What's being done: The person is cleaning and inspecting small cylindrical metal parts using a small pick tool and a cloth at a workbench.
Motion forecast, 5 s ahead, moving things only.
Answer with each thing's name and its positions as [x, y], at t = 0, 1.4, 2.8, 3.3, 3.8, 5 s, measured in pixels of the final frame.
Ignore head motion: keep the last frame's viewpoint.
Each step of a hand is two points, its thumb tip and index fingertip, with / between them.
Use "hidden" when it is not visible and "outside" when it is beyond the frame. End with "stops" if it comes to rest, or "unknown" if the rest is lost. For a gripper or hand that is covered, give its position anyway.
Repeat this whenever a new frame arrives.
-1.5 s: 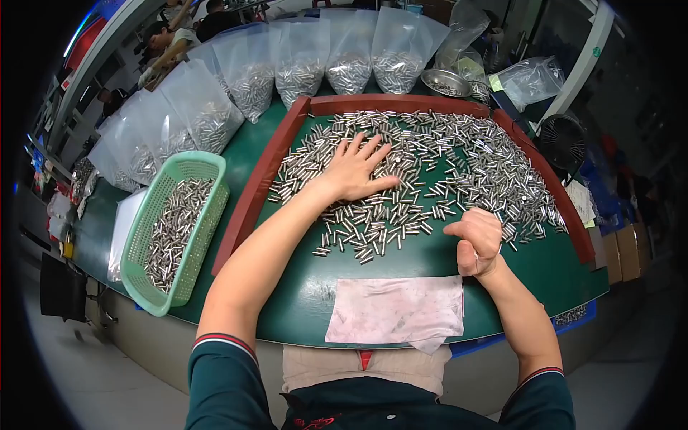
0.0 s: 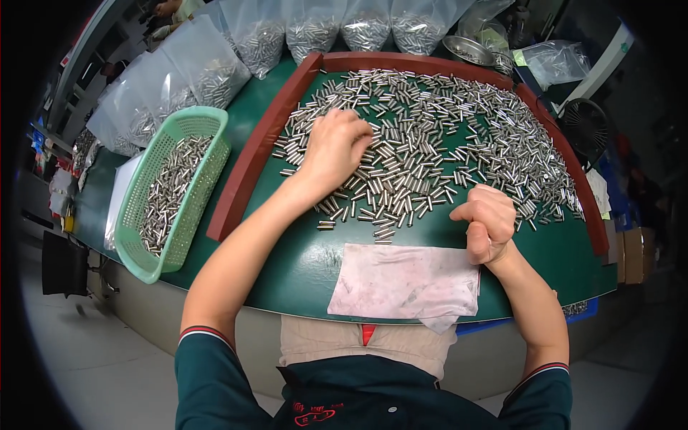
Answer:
metal pick tool: hidden [475, 194] hidden [494, 204] [451, 243] [442, 242]
small metal cylinder: hidden hidden hidden [370, 196] [396, 254] [398, 254]
left hand: [365, 140]/[363, 135] [450, 41]/[448, 40] [352, 154]/[337, 154] [371, 197]/[367, 196] [382, 255]/[378, 257] [379, 257]/[376, 258]
right hand: [462, 222]/[460, 220] [427, 244]/[448, 240] [462, 164]/[447, 178] [509, 177]/[473, 199] [476, 197]/[467, 244] [466, 199]/[459, 247]

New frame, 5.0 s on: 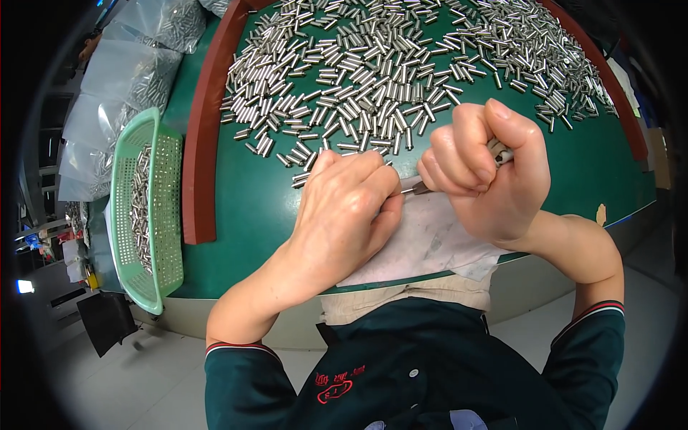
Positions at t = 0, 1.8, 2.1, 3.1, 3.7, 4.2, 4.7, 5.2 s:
small metal cylinder: [406, 190] [373, 197] [368, 156] hidden hidden hidden hidden hidden
small metal cylinder: hidden hidden hidden [302, 176] [359, 191] [399, 195] stops
left hand: [382, 199]/[378, 204] [372, 198]/[364, 188] [362, 145]/[369, 143] [294, 190]/[286, 171] [341, 195]/[335, 190] [391, 205]/[382, 198] stops

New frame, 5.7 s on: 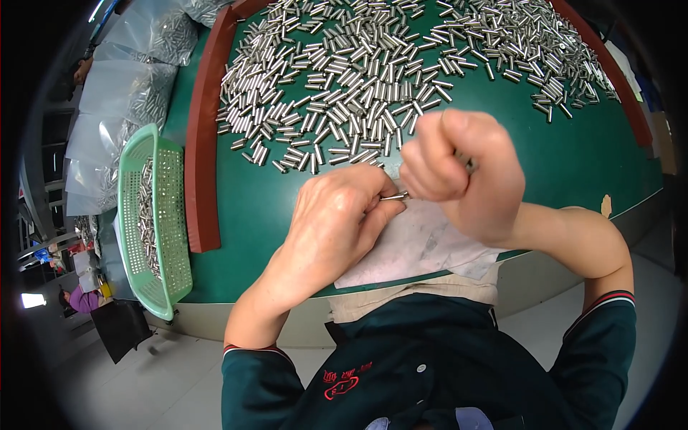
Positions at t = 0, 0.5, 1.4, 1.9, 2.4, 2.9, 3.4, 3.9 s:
small metal cylinder: [393, 197] [394, 195] [396, 193] [387, 174] [375, 152] [370, 152] [324, 156] hidden
left hand: [389, 208]/[379, 199] [390, 208]/[380, 195] [387, 204]/[378, 200] [381, 198]/[376, 209] [370, 155]/[383, 146] [362, 147]/[388, 147] [292, 119]/[318, 148] [280, 156]/[274, 154]
right hand: [445, 108]/[462, 177] [457, 98]/[472, 167] [461, 98]/[472, 167] [464, 99]/[475, 174] unknown

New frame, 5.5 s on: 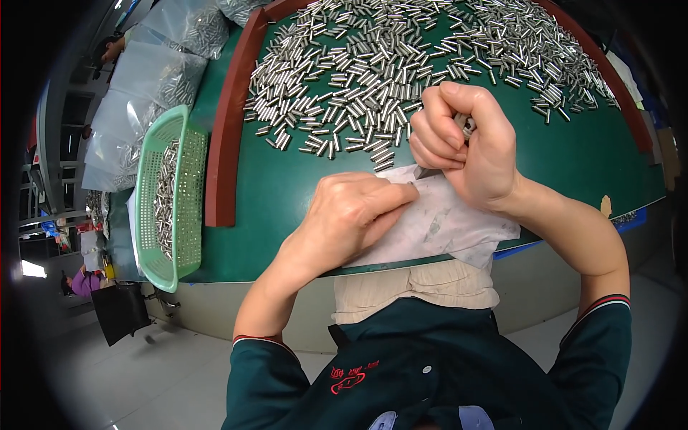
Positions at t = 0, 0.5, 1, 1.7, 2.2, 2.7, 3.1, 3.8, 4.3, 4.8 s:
metal pick tool: [445, 149] [451, 159] [453, 160] [449, 161] [443, 169] [444, 161] [443, 160] [444, 160] [454, 159] [453, 163]
small metal cylinder: [412, 185] [407, 187] [407, 187] [407, 189] [405, 188] [363, 161] [297, 154] hidden hidden hidden
small metal cylinder: hidden hidden hidden hidden hidden hidden hidden [323, 148] [407, 191] [407, 192]
left hand: [393, 202]/[405, 197] [392, 196]/[386, 195] [392, 196]/[387, 195] [394, 198]/[388, 197] [393, 194]/[388, 195] [349, 158]/[364, 147] [274, 132]/[292, 150] [317, 161]/[309, 158] [389, 201]/[386, 199] [389, 202]/[385, 200]
right hand: [441, 90]/[460, 140] [450, 105]/[465, 154] [453, 95]/[469, 156] [449, 103]/[466, 160] [437, 115]/[457, 170] [444, 100]/[464, 154] [446, 96]/[466, 153] [443, 98]/[464, 153] [454, 99]/[470, 155] [452, 105]/[467, 161]

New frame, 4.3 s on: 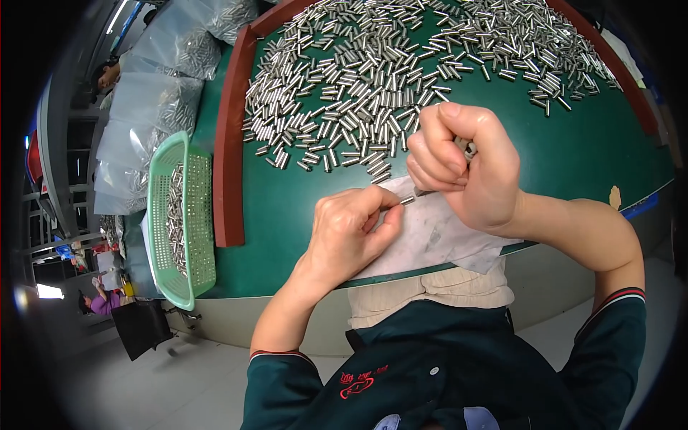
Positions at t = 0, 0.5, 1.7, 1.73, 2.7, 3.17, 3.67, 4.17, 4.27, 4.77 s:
small metal cylinder: [405, 200] [406, 201] [342, 172] [339, 173] hidden hidden hidden hidden hidden hidden
small metal cylinder: hidden hidden hidden hidden [407, 202] [408, 202] [389, 191] [338, 170] hidden hidden
left hand: [388, 211]/[385, 210] [388, 212]/[384, 212] [327, 160]/[354, 164] [323, 158]/[352, 166] [395, 212]/[390, 212] [393, 212]/[387, 215] [378, 197]/[375, 196] [319, 156]/[345, 157] [291, 152]/[320, 166] [345, 160]/[339, 160]

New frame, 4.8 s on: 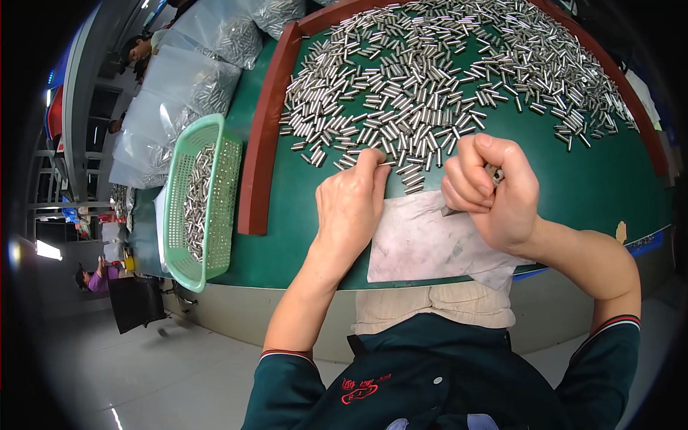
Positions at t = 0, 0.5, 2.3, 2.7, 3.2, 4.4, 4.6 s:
small metal cylinder: [387, 163] [391, 178] hidden hidden hidden hidden hidden
small metal cylinder: hidden hidden [419, 184] [439, 219] [437, 217] [433, 210] [432, 211]
left hand: [381, 168]/[376, 167] [380, 177]/[391, 174] [414, 190]/[405, 186] [430, 220]/[424, 212] [442, 228]/[416, 219] [420, 216]/[415, 217] [420, 218]/[416, 219]

